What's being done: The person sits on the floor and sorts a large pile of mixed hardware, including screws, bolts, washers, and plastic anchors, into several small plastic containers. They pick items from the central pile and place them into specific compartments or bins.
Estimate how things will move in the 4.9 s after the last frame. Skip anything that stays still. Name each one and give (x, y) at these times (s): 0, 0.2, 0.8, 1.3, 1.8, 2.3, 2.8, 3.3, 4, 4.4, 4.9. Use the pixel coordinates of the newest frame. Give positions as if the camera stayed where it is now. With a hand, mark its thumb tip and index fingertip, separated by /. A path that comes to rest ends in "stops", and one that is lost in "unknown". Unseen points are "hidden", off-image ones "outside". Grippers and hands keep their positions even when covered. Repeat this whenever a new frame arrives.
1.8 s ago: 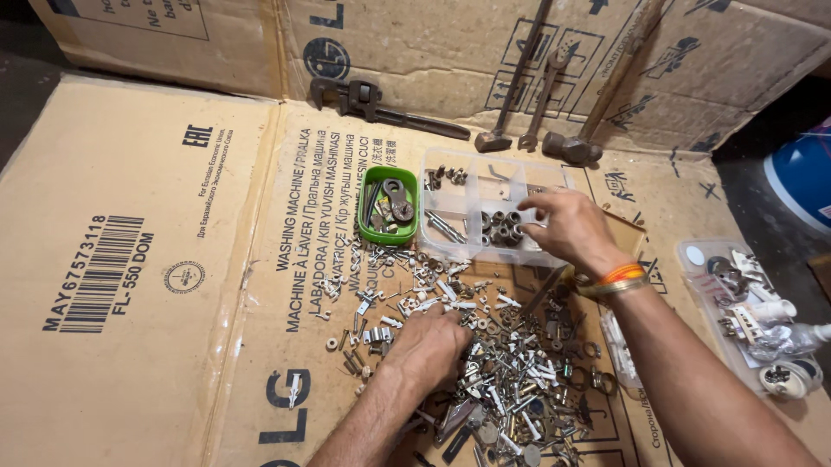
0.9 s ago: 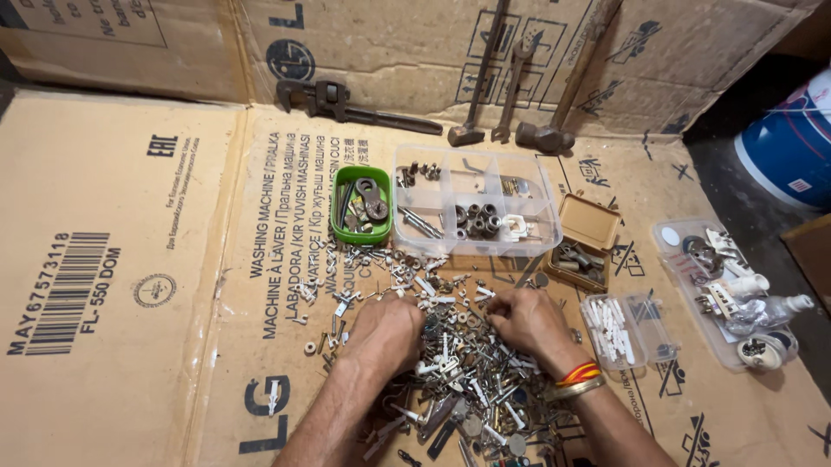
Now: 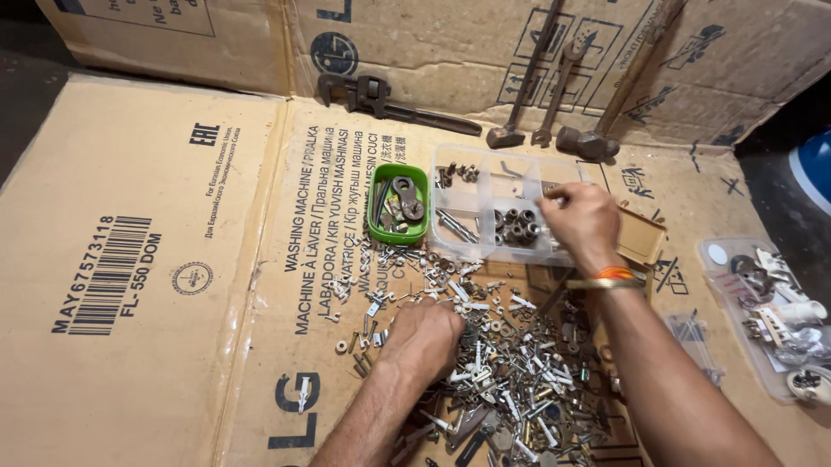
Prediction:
small metal nut: hidden hidden hidden hidden hidden (527, 331) (548, 266) (501, 208) hidden hidden hidden
left hand: (439, 342)/(441, 340) (438, 342)/(439, 333) (419, 313)/(415, 315) (411, 317)/(421, 312) (429, 320)/(424, 312) (431, 324)/(423, 314) (413, 316)/(422, 313) (414, 315)/(418, 317) (422, 320)/(421, 317) (430, 313)/(440, 301) (449, 322)/(440, 321)
right hand: (540, 200)/(547, 197) (589, 263)/(593, 255) (547, 356)/(540, 344) (546, 331)/(543, 325) (512, 343)/(510, 328) (537, 328)/(536, 327) (555, 274)/(553, 266) (500, 208)/(500, 204) (563, 351)/(558, 345) (533, 355)/(503, 335) (517, 347)/(514, 330)

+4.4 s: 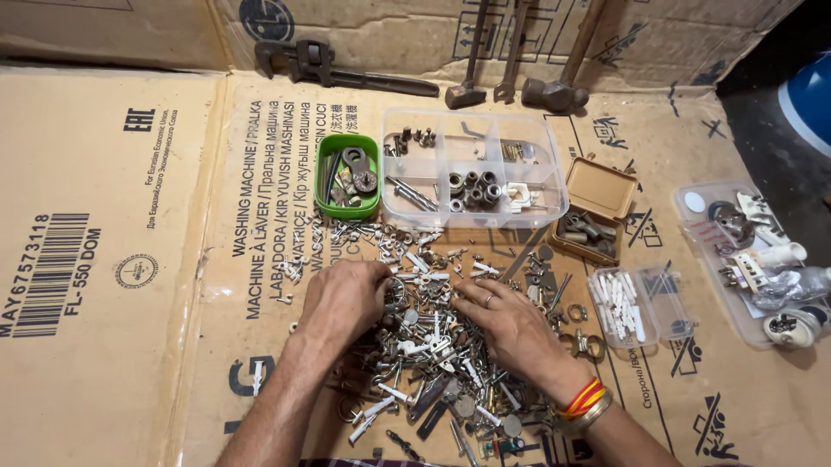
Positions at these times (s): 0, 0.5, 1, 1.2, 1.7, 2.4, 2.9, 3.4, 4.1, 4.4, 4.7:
left hand: (381, 281)/(393, 268) (402, 289)/(395, 288) (433, 298)/(424, 283) (427, 310)/(422, 292) (423, 313)/(422, 298) (418, 350)/(406, 322) (395, 324)/(387, 291) (395, 328)/(394, 288) (397, 324)/(394, 290) (396, 325)/(390, 285) (395, 323)/(386, 290)
right hand: (491, 315)/(458, 297) (476, 308)/(473, 291) (547, 276)/(552, 262) (567, 288)/(571, 268) (538, 274)/(533, 265) (539, 274)/(530, 254) (519, 284)/(514, 267) (515, 278)/(514, 257) (542, 261)/(537, 249) (557, 225)/(555, 216) (528, 231)/(524, 219)

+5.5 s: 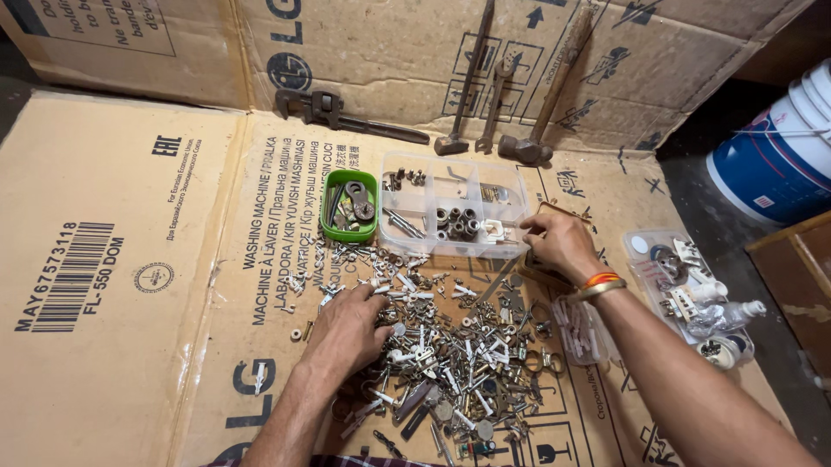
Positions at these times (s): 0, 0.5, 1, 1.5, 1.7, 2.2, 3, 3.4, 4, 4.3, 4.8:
small steel hex nut: hidden hidden hidden hidden (511, 289) (501, 297) (505, 292) (507, 259) (462, 204) (460, 206) hidden
right hand: (527, 238)/(524, 226) (527, 312)/(525, 303) (515, 307)/(512, 297) (515, 309)/(512, 298) (518, 296)/(513, 288) (512, 298)/(500, 290) (514, 295)/(510, 289) (511, 268)/(510, 257) (465, 208)/(462, 198) (458, 210)/(461, 199) (467, 202)/(472, 192)

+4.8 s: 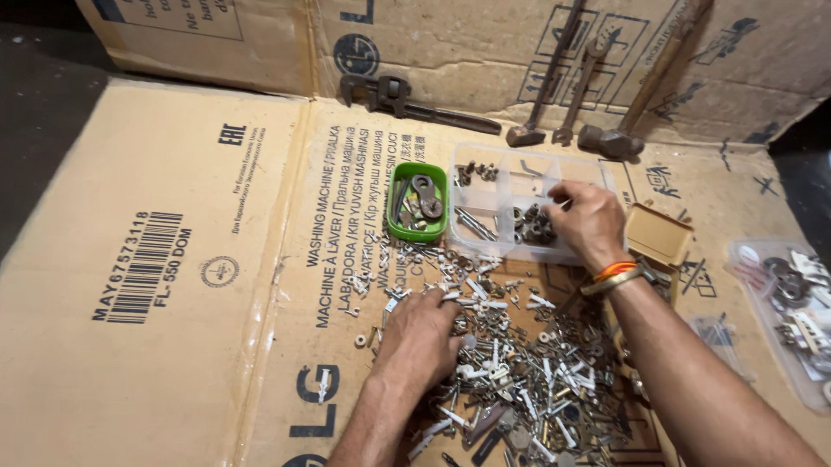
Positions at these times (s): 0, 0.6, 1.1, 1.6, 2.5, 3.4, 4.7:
left hand: (465, 350)/(454, 318) (436, 337)/(432, 302) (399, 313)/(399, 285) (398, 326)/(401, 304) (413, 336)/(425, 329) (401, 329)/(411, 319) (404, 324)/(412, 313)
right hand: (546, 206)/(552, 194) (578, 337)/(570, 326) (561, 343)/(554, 334) (500, 397)/(496, 378) (560, 352)/(555, 337) (486, 413)/(482, 391) (501, 236)/(491, 235)

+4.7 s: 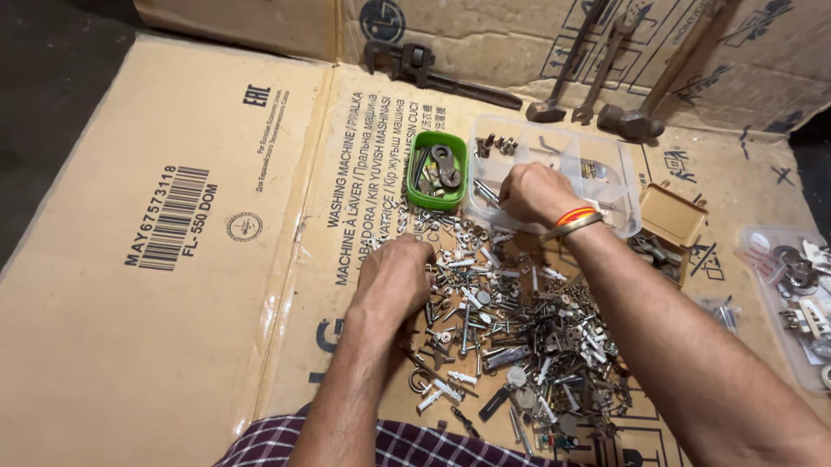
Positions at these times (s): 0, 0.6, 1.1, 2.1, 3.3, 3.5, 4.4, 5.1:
flat shiny metal bar piece: (506, 355) (506, 355) (506, 355) (506, 355) (519, 280) (467, 172) (424, 159) (424, 159)
left hand: (416, 275)/(424, 266) (433, 290)/(430, 285) (428, 282)/(426, 275) (421, 279)/(423, 274) (455, 251)/(408, 179) (432, 222)/(374, 168) (406, 249)/(384, 206) (408, 246)/(389, 208)
right hand: (514, 199)/(503, 199) (484, 344)/(455, 330) (504, 279)/(490, 274) (541, 306)/(540, 299) (518, 275)/(508, 273) (469, 173)/(473, 184) (460, 161)/(450, 154) (449, 130)/(455, 132)

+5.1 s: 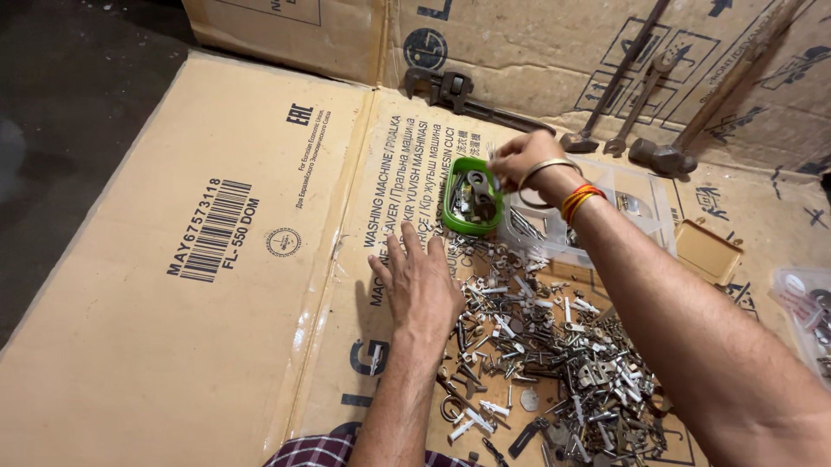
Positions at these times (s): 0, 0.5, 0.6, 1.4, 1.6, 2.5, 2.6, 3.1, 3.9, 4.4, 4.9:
white plastic wall anchor: hidden hidden hidden hidden hidden hidden hidden hidden hidden (628, 383) (733, 366)
left hand: (449, 282)/(432, 242) (437, 279)/(433, 249) (435, 283)/(431, 255) (417, 317)/(418, 305) (433, 320)/(425, 311) (433, 216)/(424, 204) (437, 219)/(431, 209) (430, 273)/(434, 269) (495, 316)/(495, 312) (656, 420)/(637, 394) (490, 333)/(475, 307)
right hand: (491, 166)/(496, 168) (515, 192)/(517, 189) (537, 257)/(535, 257) (506, 386)/(497, 365) (515, 369)/(516, 350) (508, 177)/(499, 169) (492, 173)/(486, 166) (536, 303)/(532, 298) (569, 351)/(568, 324) (642, 397)/(638, 393) (738, 367)/(750, 362)

